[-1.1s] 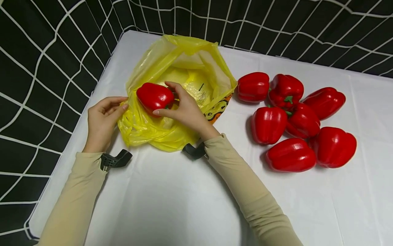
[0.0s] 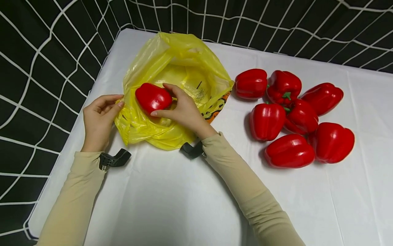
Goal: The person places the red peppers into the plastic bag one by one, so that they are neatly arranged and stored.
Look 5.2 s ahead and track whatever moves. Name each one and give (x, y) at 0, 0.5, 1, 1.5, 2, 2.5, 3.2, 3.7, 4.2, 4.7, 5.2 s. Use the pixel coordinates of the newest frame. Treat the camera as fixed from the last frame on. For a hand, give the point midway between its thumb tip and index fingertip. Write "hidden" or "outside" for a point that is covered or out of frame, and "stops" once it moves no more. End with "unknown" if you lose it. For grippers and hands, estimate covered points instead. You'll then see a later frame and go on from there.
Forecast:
red bell pepper: (333, 142) (333, 142) (333, 142) (333, 142) (333, 142) (333, 142) (333, 142) (333, 142) (340, 144) (340, 144) (342, 141)
right hand: (170, 101) (174, 94) (190, 93) (231, 88) (285, 94) (323, 100) (343, 126) (342, 132) (333, 138) (334, 142) (336, 140)

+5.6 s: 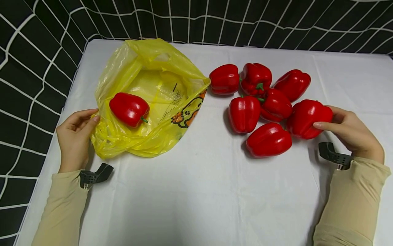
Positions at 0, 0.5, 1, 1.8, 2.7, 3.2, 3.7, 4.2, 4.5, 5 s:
red bell pepper: (309, 119) (315, 112) (321, 103) (293, 96) (234, 98) (188, 95) (162, 86) (163, 94) (162, 98) (159, 97)
right hand: (310, 119) (314, 110) (322, 103) (298, 98) (243, 96) (202, 95) (177, 87) (177, 92) (176, 96) (176, 96)

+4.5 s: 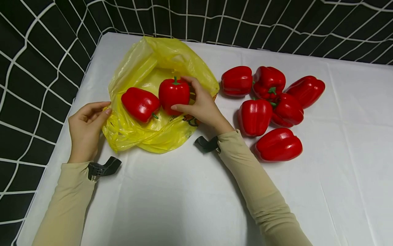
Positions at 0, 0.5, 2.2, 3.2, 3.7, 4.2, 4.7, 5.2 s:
red bell pepper: (174, 96) (172, 94) (160, 87) stops
right hand: (187, 94) (187, 95) (181, 99) (184, 101) (192, 111) (200, 111) (220, 105) (251, 90)

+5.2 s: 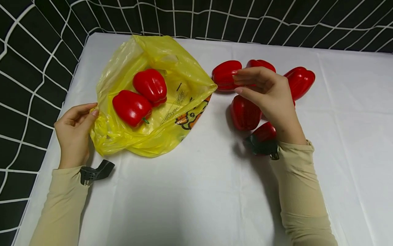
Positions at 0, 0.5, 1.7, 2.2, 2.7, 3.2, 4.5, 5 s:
red bell pepper: (298, 83) (298, 83) (298, 83) (298, 83) (298, 83) (297, 82) (299, 81) (306, 77)
right hand: (241, 84) (259, 75) (317, 67) (318, 72) (312, 77) (300, 83) (299, 84) (305, 80)

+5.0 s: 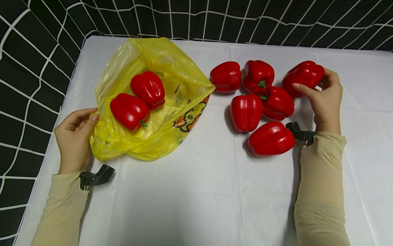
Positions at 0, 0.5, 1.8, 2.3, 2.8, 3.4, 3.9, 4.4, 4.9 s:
red bell pepper: (303, 78) (309, 71) (303, 59) (252, 71) (206, 80) (170, 93) (167, 101) (169, 115) (167, 127)
right hand: (303, 80) (310, 73) (305, 61) (258, 74) (215, 83) (182, 94) (178, 102) (179, 114) (176, 127)

